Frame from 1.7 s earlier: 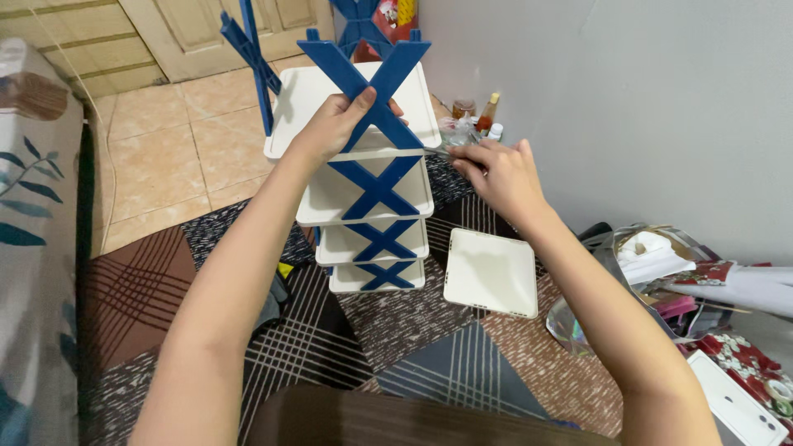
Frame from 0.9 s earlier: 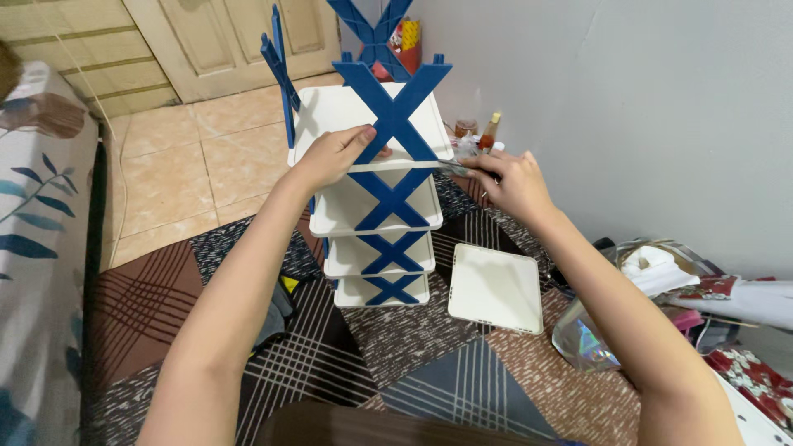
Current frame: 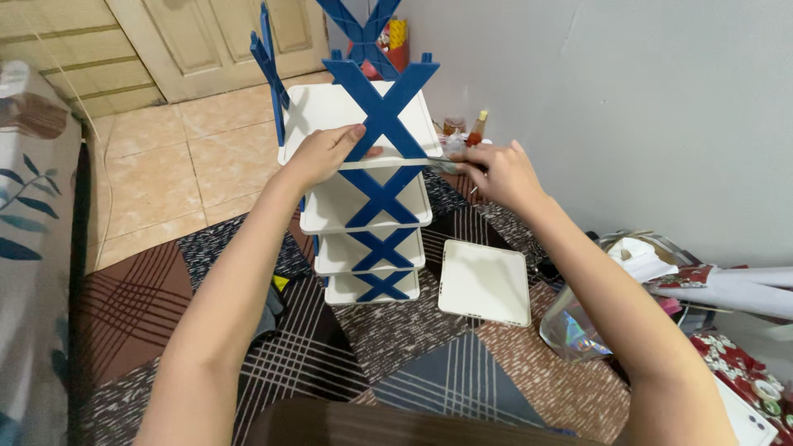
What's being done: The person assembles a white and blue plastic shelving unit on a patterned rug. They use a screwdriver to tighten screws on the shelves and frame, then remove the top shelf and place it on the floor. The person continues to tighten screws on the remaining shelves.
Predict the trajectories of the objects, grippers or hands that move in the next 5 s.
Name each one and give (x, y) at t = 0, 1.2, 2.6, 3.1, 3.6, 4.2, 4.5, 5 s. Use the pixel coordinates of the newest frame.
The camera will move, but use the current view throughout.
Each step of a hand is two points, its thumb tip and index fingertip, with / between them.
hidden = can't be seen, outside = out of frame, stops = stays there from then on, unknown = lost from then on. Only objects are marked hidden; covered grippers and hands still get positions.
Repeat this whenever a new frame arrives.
white and blue plastic shelving unit: (368, 173) (364, 188) (370, 183) (366, 183) (370, 182) (368, 190) stops
left hand: (364, 127)/(373, 135) (356, 138)/(368, 148) (358, 140)/(366, 150) (354, 137)/(366, 151) (354, 139)/(363, 150) (356, 143)/(368, 154) (354, 147)/(366, 157) (350, 147)/(358, 158)
right hand: (462, 168)/(455, 158) (452, 186)/(445, 173) (460, 178)/(450, 168) (460, 173)/(448, 166) (457, 172)/(447, 160) (461, 173)/(453, 166) (459, 174)/(449, 169) (457, 179)/(447, 174)

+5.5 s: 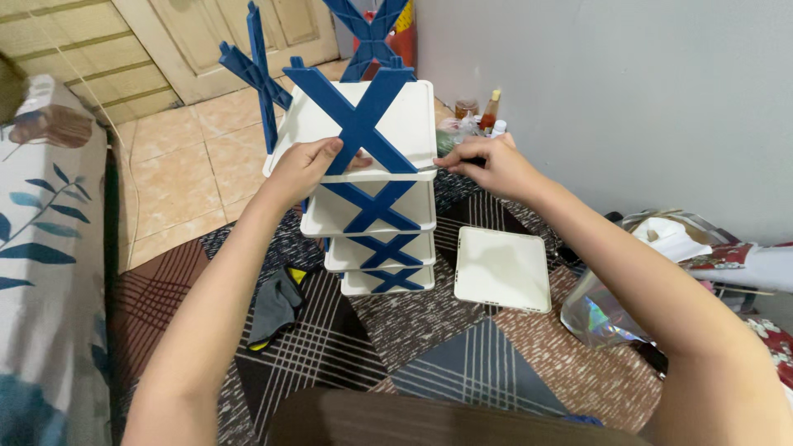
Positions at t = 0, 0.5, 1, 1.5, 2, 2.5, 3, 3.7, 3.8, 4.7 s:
black-handled screwdriver-like tool: (449, 164) (447, 171) (440, 169) (439, 164) (442, 164) (441, 159) (434, 161) (432, 174) (432, 176) (438, 171)
left hand: (339, 144)/(350, 154) (349, 135)/(364, 145) (352, 135)/(366, 144) (345, 122)/(368, 153) (348, 124)/(368, 152) (346, 120)/(365, 154) (346, 124)/(362, 155) (349, 134)/(366, 150) (352, 137)/(367, 153) (369, 145)/(372, 157)
right hand: (451, 172)/(440, 164) (453, 184)/(450, 170) (447, 183)/(444, 170) (448, 180)/(437, 164) (447, 180)/(439, 161) (446, 169)/(438, 158) (440, 175)/(433, 156) (442, 188)/(433, 174) (445, 188)/(436, 175) (437, 179)/(441, 172)

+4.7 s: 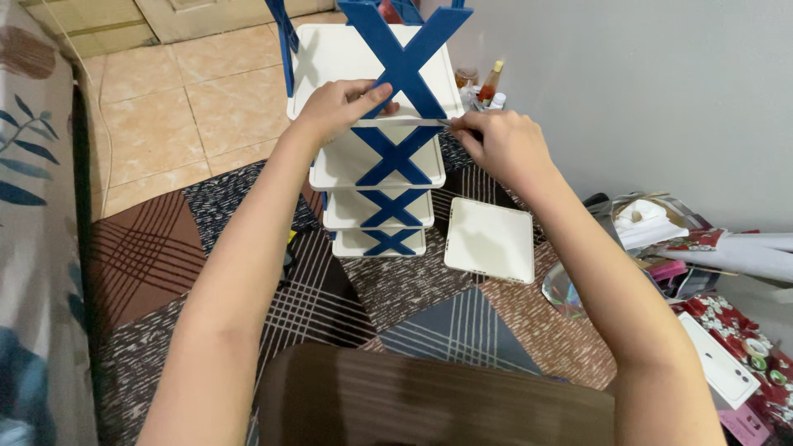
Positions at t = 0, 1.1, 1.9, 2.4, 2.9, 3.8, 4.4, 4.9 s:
white and blue plastic shelving unit: (379, 134) (380, 130) (375, 134) (376, 130) (377, 138) (403, 155) (409, 155) (390, 152)
black-handled screwdriver-like tool: (456, 125) (483, 134) (472, 128) (467, 126) (497, 79) (417, 161) (411, 103) (387, 50)
left hand: (392, 90)/(389, 106) (381, 82)/(384, 105) (381, 81)/(385, 106) (381, 78)/(384, 107) (333, 102)/(307, 83) (302, 60)/(311, 62) (349, 122)/(336, 106) (314, 91)/(320, 84)
right hand: (455, 132)/(459, 126) (480, 138)/(475, 125) (472, 132)/(468, 122) (463, 130)/(463, 118) (471, 83)/(481, 94) (409, 179)/(414, 175) (417, 114)/(424, 102) (384, 66)/(400, 56)

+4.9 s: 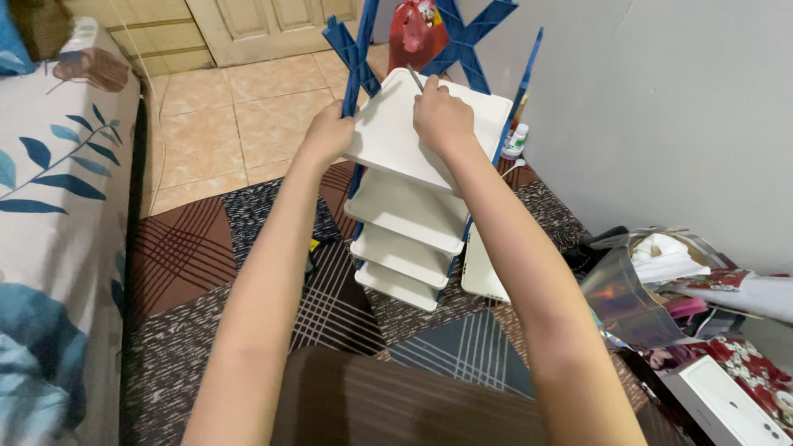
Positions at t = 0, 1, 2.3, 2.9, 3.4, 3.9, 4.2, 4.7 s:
black-handled screwdriver-like tool: (420, 84) (377, 118) (375, 130) (374, 128) (374, 133) (377, 129) (383, 131) (369, 132)
left hand: (351, 117)/(357, 112) (294, 86)/(337, 96) (331, 94)/(354, 114) (340, 134)/(354, 121) (344, 137)/(352, 122) (348, 136)/(356, 121) (353, 140)/(359, 124) (341, 137)/(354, 124)
right hand: (416, 99)/(431, 90) (379, 129)/(383, 119) (370, 134)/(369, 131) (380, 137)/(396, 128) (376, 142)/(391, 136) (378, 139)/(397, 132) (383, 142)/(399, 136) (369, 142)/(386, 132)

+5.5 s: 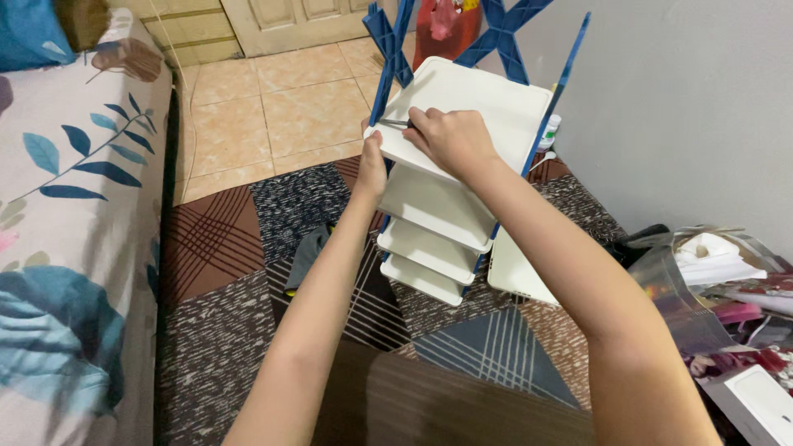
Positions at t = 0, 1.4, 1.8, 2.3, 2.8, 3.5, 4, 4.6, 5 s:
black-handled screwdriver-like tool: (405, 124) (410, 123) (407, 123) (414, 124) (406, 125) (419, 130) (422, 132) (417, 134) (423, 131)
left hand: (376, 131)/(386, 117) (364, 120)/(386, 123) (366, 117)/(388, 123) (375, 117)/(392, 121) (369, 116)/(392, 119) (379, 122)/(397, 127) (382, 127)/(399, 134) stops
right hand: (405, 133)/(421, 123) (405, 131)/(425, 130) (404, 130)/(424, 124) (409, 130)/(428, 129) (403, 133)/(422, 126) (417, 136)/(436, 131) (418, 137)/(436, 136) (414, 144)/(434, 136) (420, 130)/(429, 136)

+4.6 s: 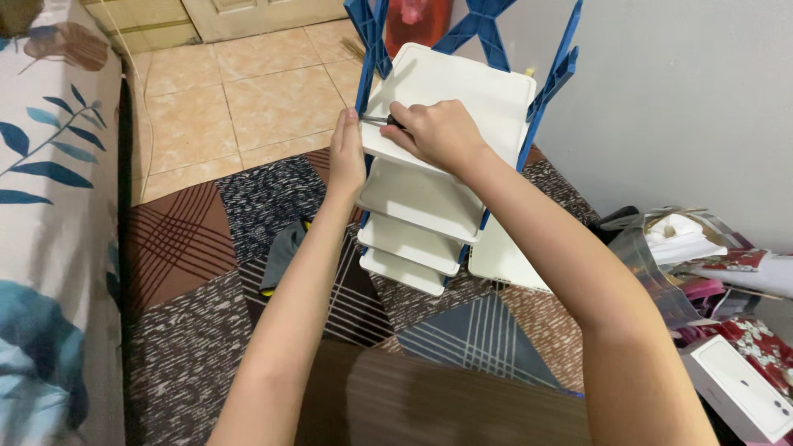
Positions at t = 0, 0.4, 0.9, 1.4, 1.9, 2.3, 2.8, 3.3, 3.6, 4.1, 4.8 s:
black-handled screwdriver-like tool: (387, 120) (393, 117) (386, 121) (398, 121) (385, 110) (386, 110) (385, 106) (382, 108) (386, 102) stops
left hand: (349, 111)/(369, 116) (354, 112)/(371, 121) (351, 113)/(369, 119) (357, 114)/(374, 120) (341, 102)/(363, 101) (342, 105)/(363, 106) (346, 105)/(365, 106) (343, 103)/(362, 105) (347, 100)/(366, 102) stops
right hand: (384, 131)/(405, 122) (390, 116)/(399, 121) (383, 132)/(401, 121) (388, 124)/(407, 124) (382, 117)/(404, 112) (378, 112)/(405, 113) (381, 109)/(398, 112) (374, 110)/(393, 112) (377, 105)/(396, 108) (387, 110)/(409, 101) (382, 104)/(399, 100)

